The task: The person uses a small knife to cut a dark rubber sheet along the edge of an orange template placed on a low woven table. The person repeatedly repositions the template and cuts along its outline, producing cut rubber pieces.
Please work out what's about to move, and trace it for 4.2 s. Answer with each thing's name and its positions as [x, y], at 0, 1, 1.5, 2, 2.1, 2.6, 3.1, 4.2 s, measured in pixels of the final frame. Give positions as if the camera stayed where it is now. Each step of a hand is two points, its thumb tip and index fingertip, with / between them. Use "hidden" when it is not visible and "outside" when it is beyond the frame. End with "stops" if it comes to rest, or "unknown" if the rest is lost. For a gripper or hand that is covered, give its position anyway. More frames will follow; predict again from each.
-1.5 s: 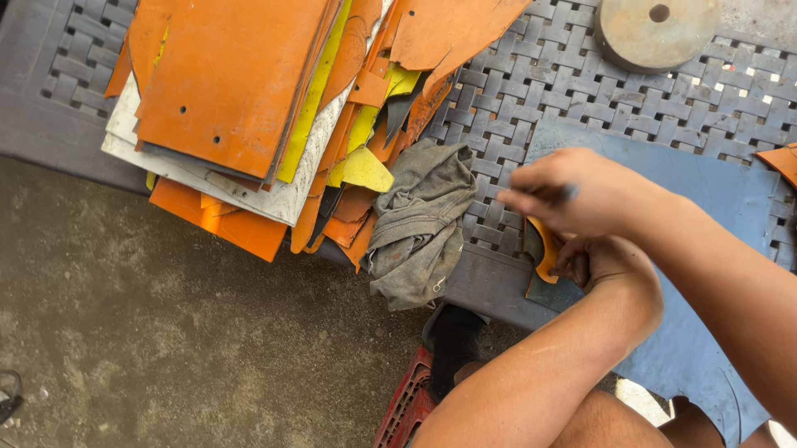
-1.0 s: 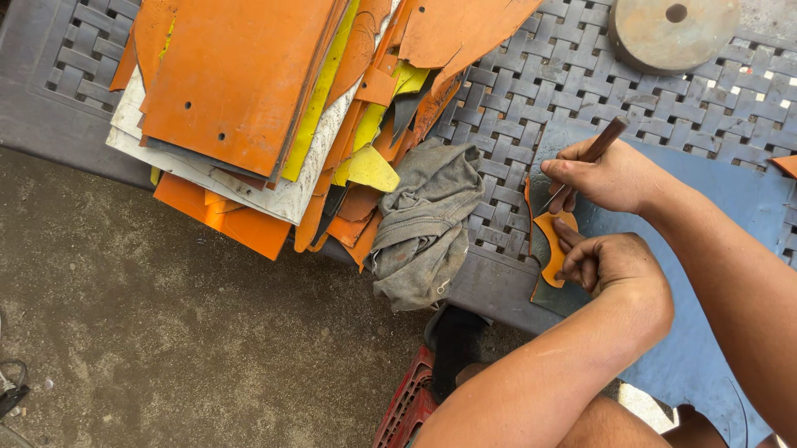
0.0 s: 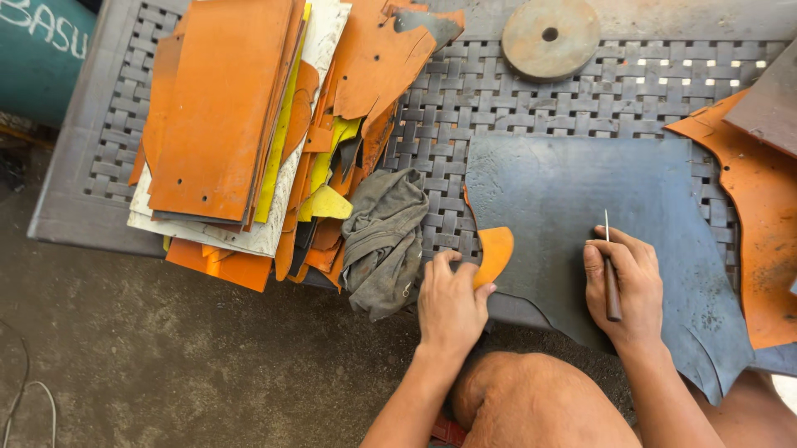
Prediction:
small orange template: [493, 254] [536, 235] stops
small wooden-handled knife: [610, 271] [568, 275] [569, 274] [569, 275] [569, 274] [570, 274] [566, 275] [586, 211]
left hand: [495, 286]/[473, 262] [528, 254]/[530, 225] [528, 254]/[530, 227] [513, 252]/[532, 225] [507, 251]/[531, 225] [505, 250]/[531, 226] [529, 259]/[530, 223] [524, 256]/[519, 245]
right hand: [589, 250]/[593, 244] [537, 272]/[546, 243] [537, 271]/[546, 243] [536, 270]/[547, 244] [536, 271]/[548, 245] [537, 270]/[549, 244] [537, 273]/[547, 244] [550, 194]/[549, 210]

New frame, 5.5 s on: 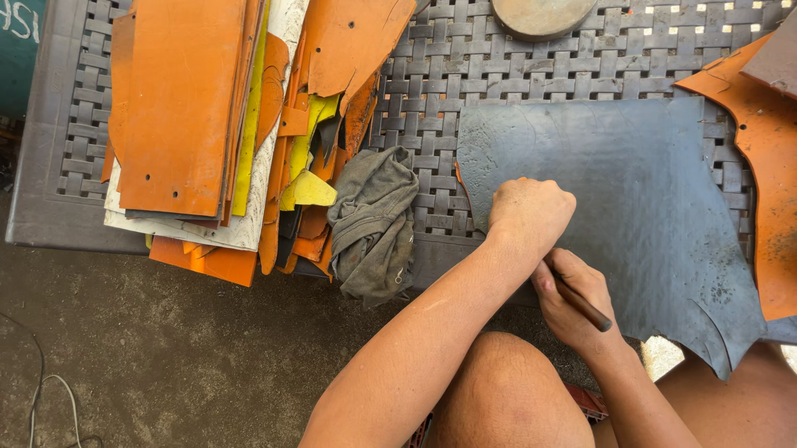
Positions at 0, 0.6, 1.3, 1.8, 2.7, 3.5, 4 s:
small orange template: hidden [519, 197] [532, 232] [532, 235] [532, 222] [476, 243] [533, 268]
small wooden-handled knife: [573, 297] [718, 225] [523, 186] [500, 205] [547, 124] [650, 251] [642, 249]
left hand: [535, 226]/[537, 225] [557, 237]/[554, 234] [574, 267]/[570, 263] [570, 268]/[568, 264] [568, 256]/[553, 254] [496, 274]/[453, 237] [498, 255]/[526, 241]
right hand: [534, 260]/[536, 264] [650, 182]/[640, 189] [486, 206]/[515, 225] [478, 202]/[487, 195] [510, 133]/[534, 159] [628, 214]/[615, 215] [623, 211]/[610, 211]

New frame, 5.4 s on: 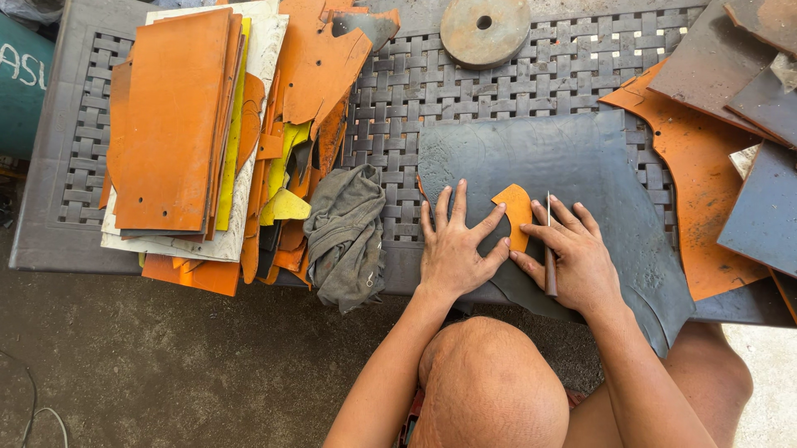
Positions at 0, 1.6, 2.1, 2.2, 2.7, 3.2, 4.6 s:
small orange template: [517, 215] [516, 216] [517, 215] [516, 213] [517, 212] [517, 210] [503, 196]
small wooden-handled knife: [549, 246] [550, 248] [548, 251] [550, 248] [571, 153] [575, 190] [526, 309]
left hand: [506, 245]/[504, 209] [492, 237]/[505, 209] [514, 244]/[508, 209] [510, 240]/[511, 208] [497, 241]/[508, 204] [497, 240]/[507, 208] [515, 237]/[522, 228]
right hand: [513, 256]/[526, 227] [510, 258]/[525, 230] [513, 259]/[526, 230] [519, 260]/[531, 228] [540, 142]/[534, 168] [544, 171]/[539, 192] [505, 282]/[507, 270]

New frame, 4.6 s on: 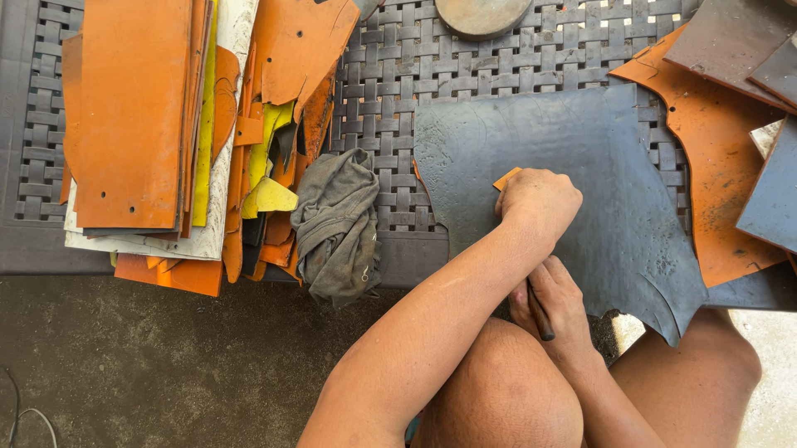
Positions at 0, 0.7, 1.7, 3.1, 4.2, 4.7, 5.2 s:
small orange template: [508, 182] [520, 210] [521, 214] [463, 223] [551, 197] stops
small wooden-handled knife: [536, 306] [561, 151] [507, 142] [628, 225] [581, 237] stops
left hand: [521, 226]/[528, 216] [564, 228]/[549, 222] [550, 230]/[534, 206] [465, 257]/[444, 243] [545, 212]/[548, 181] [541, 214]/[543, 185] [541, 215]/[543, 186]
right hand: [513, 278]/[515, 264] [512, 155]/[521, 184] [466, 162]/[488, 168] [594, 218]/[617, 217] [547, 238]/[558, 205] stops

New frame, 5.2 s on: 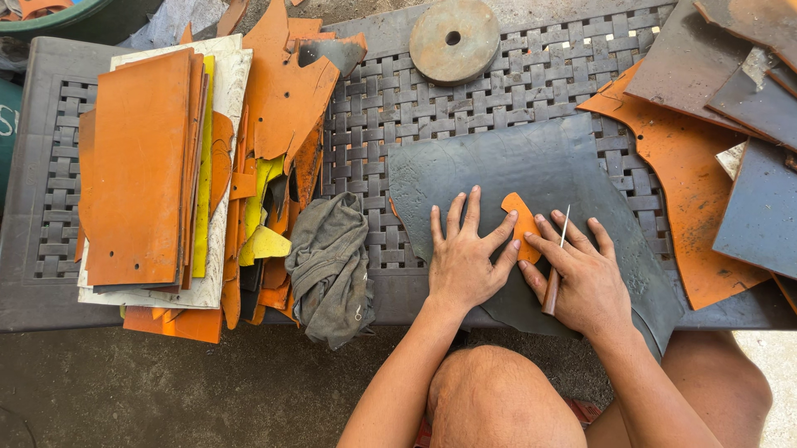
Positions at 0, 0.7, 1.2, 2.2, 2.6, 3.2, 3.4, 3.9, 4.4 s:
small orange template: [523, 227] [524, 227] [524, 229] [526, 225] [525, 223] [526, 223] [525, 226] [541, 260] [542, 259]
small wooden-handled knife: [557, 263] [557, 263] [557, 264] [601, 198] [575, 184] [574, 296] [607, 307] [575, 311] [594, 306]
left hand: [517, 245]/[518, 217] [491, 245]/[517, 216] [492, 246]/[517, 216] [510, 244]/[519, 218] [507, 249]/[516, 220] [512, 244]/[515, 224] [511, 243]/[514, 225] [525, 244]/[530, 241] [527, 249]/[530, 248]
right hand: [525, 264]/[532, 237] [525, 264]/[533, 237] [524, 266]/[532, 237] [578, 171]/[554, 183] [547, 169]/[534, 188] [547, 253]/[560, 273] [576, 265]/[552, 273] [540, 273]/[530, 280] [574, 260]/[582, 283]

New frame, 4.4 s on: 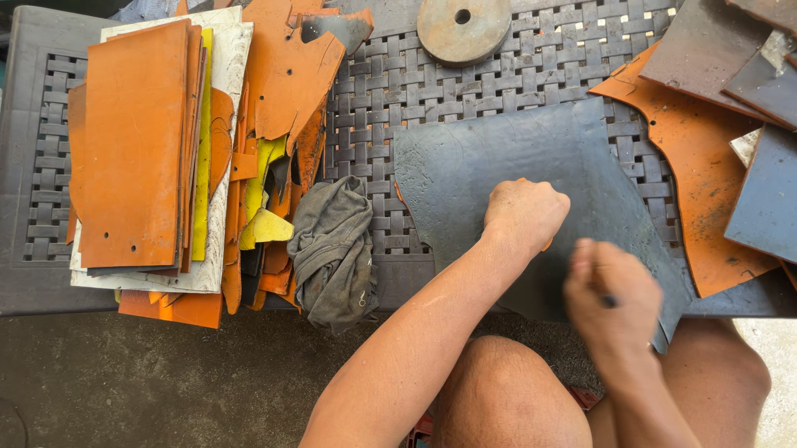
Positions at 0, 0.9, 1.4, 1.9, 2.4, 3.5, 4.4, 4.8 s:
small orange template: [547, 244] [526, 227] [526, 230] [530, 216] [530, 218] [475, 244] [491, 248] [558, 211]
small wooden-handled knife: [600, 291] [520, 176] [512, 178] [525, 137] [517, 141] [634, 236] [643, 246] [593, 254]
left hand: [531, 234]/[534, 233] [577, 252]/[566, 247] [575, 255]/[564, 250] [559, 251]/[549, 247] [565, 256]/[549, 239] [496, 286]/[470, 244] [483, 273]/[470, 236] [558, 244]/[539, 202]
right hand: [581, 244]/[588, 268] [484, 190]/[513, 212] [484, 197]/[509, 206] [488, 153]/[509, 168] [485, 150]/[509, 171] [606, 214]/[617, 208] [620, 220]/[625, 207] [564, 254]/[579, 225]

